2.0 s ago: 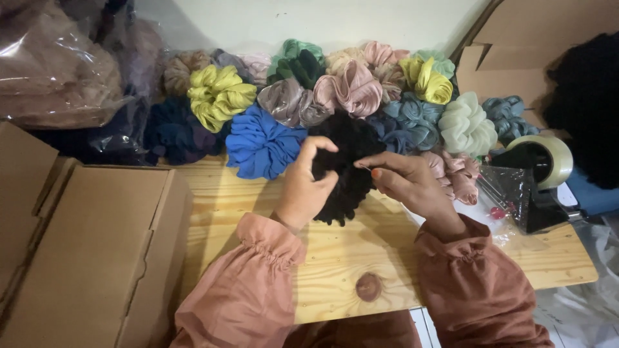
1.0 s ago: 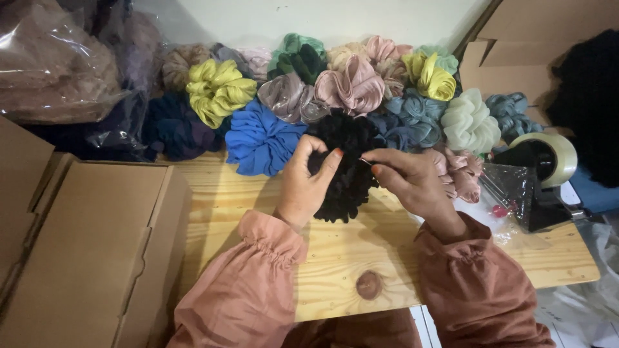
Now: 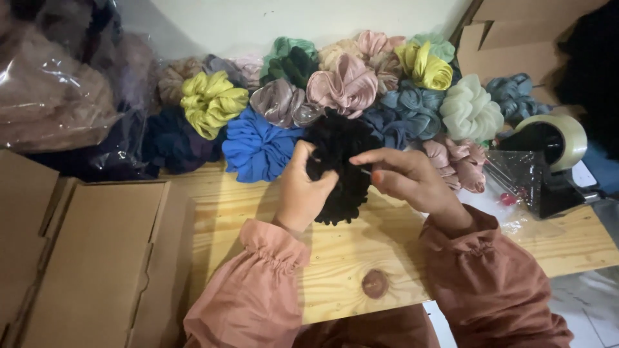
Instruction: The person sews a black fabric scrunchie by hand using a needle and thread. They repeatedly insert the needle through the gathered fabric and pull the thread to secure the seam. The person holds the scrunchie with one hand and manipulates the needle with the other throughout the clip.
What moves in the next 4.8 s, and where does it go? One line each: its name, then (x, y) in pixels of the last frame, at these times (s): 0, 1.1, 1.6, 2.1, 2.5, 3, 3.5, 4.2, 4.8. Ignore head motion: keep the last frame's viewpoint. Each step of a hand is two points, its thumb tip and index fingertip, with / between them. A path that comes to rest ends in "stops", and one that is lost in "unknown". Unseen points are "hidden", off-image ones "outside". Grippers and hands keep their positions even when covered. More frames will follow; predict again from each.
metal sewing needle: (367, 171) (356, 172) (362, 161) (366, 159) (374, 168) (359, 163) (371, 155) (362, 163) (376, 160)
left hand: (332, 168)/(322, 158) (332, 170)/(328, 134) (334, 178)/(329, 156) (327, 176)/(323, 156) (326, 172)/(322, 153) (324, 173)/(323, 155) (329, 170)/(333, 163) (347, 172)/(328, 176) (332, 165)/(318, 166)
right hand: (378, 174)/(361, 163) (367, 174)/(351, 156) (374, 163)/(355, 160) (379, 161)/(360, 161) (383, 170)/(365, 169) (370, 168)/(357, 159) (382, 159)/(361, 148) (374, 167)/(356, 163) (387, 160)/(371, 150)

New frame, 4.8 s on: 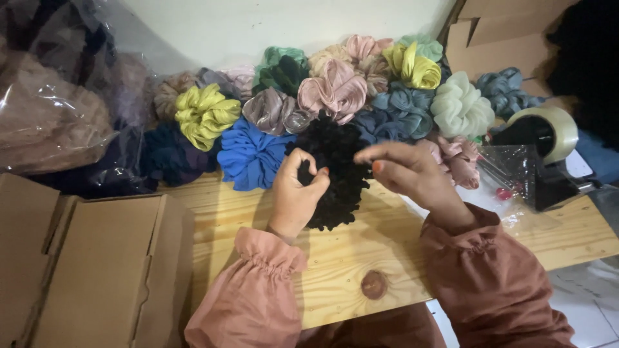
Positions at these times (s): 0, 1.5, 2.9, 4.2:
left hand: (325, 169)/(311, 171) (343, 178)/(320, 179) (334, 171)/(312, 158) (330, 173)/(315, 158)
right hand: (377, 162)/(360, 153) (374, 162)/(359, 155) (365, 164)/(349, 159) (380, 156)/(360, 159)

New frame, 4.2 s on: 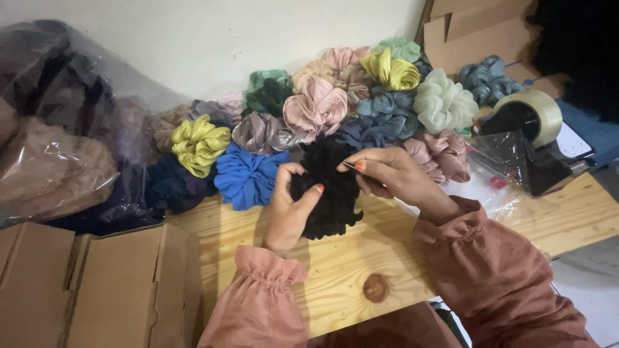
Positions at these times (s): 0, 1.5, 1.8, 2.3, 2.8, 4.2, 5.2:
metal sewing needle: (349, 164) (337, 180) (348, 168) (337, 177) (344, 177) (349, 185) (339, 181)
left hand: (319, 185)/(303, 172) (336, 193)/(318, 182) (324, 179)/(309, 177) (328, 180)/(309, 177) (320, 186)/(311, 175) (319, 190)/(305, 171) (332, 198)/(320, 192)
right hand: (360, 163)/(342, 169) (348, 179)/(330, 177) (358, 168)/(339, 164) (343, 177)/(329, 174) (356, 176)/(339, 174) (362, 184)/(341, 182) (347, 182)/(332, 176)

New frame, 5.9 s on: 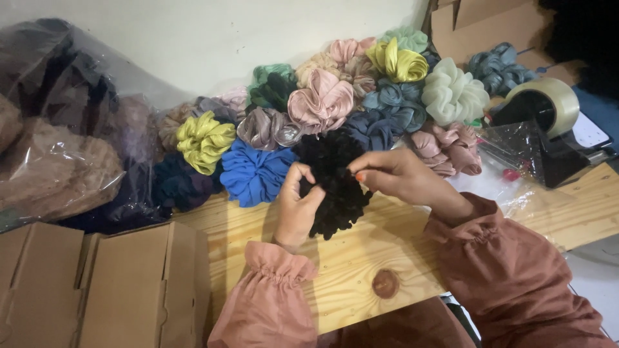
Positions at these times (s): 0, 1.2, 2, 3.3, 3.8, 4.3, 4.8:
metal sewing needle: (353, 174) (353, 175) (350, 180) (349, 172) (359, 162) (352, 171) (350, 174)
left hand: (318, 186)/(309, 181) (327, 180)/(313, 162) (328, 182)/(316, 157) (320, 180)/(308, 166) (319, 183)/(308, 168) (327, 181)/(314, 171) (305, 174)/(318, 174)
right hand: (361, 176)/(345, 172) (361, 174)/(343, 172) (359, 183)/(340, 157) (357, 171)/(344, 172) (361, 168)/(346, 166) (363, 172)/(343, 169) (362, 176)/(341, 171)

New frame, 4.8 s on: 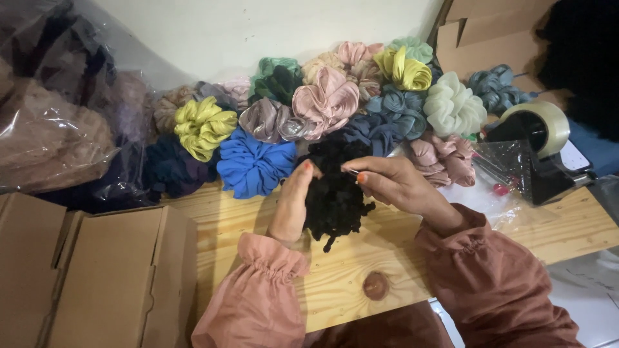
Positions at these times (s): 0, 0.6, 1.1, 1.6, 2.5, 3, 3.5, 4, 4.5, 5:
metal sewing needle: (352, 173) (363, 169) (356, 171) (352, 177) (354, 164) (349, 173) (357, 166) (367, 160) (360, 163) (352, 167)
left hand: (307, 169)/(319, 170) (329, 183)/(316, 171) (333, 186)/(319, 176) (340, 180)/(322, 166) (326, 182)/(319, 164) (328, 184)/(319, 158) (314, 181)/(311, 157) (313, 170)/(300, 168) stops
right hand: (364, 176)/(344, 169) (371, 172)/(350, 168) (369, 176)/(349, 168) (366, 179)/(343, 172) (368, 168)/(347, 152) (359, 175)/(341, 171) (367, 170)/(349, 163) (378, 165)/(361, 156) (369, 167)/(354, 151) (360, 172)/(349, 160)

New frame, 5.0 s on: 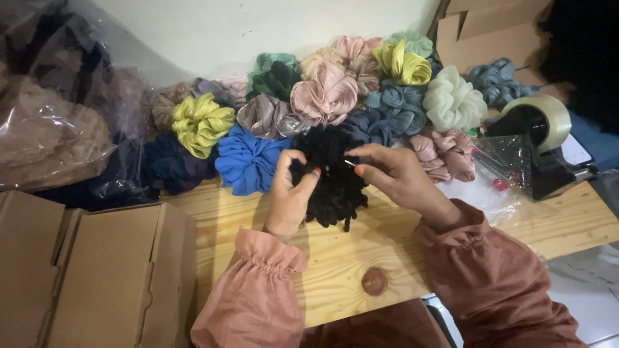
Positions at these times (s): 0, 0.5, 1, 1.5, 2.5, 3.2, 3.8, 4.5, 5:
metal sewing needle: (350, 163) (350, 176) (368, 174) (353, 165) (343, 154) (341, 166) (346, 163) (352, 164) (356, 162)
left hand: (313, 169)/(301, 163) (313, 165)/(302, 156) (326, 170)/(302, 156) (323, 175)/(306, 157) (322, 174)/(313, 160) (323, 174)/(310, 173) (314, 173)/(304, 164) (328, 172)/(313, 176) (334, 184)/(324, 180)
right hand: (359, 169)/(348, 156) (352, 180)/(342, 168) (380, 175)/(362, 167) (364, 168)/(345, 153) (354, 157)/(338, 147) (350, 165)/(335, 166) (356, 162)/(341, 161) (364, 163)/(348, 162) (368, 162)/(350, 162)

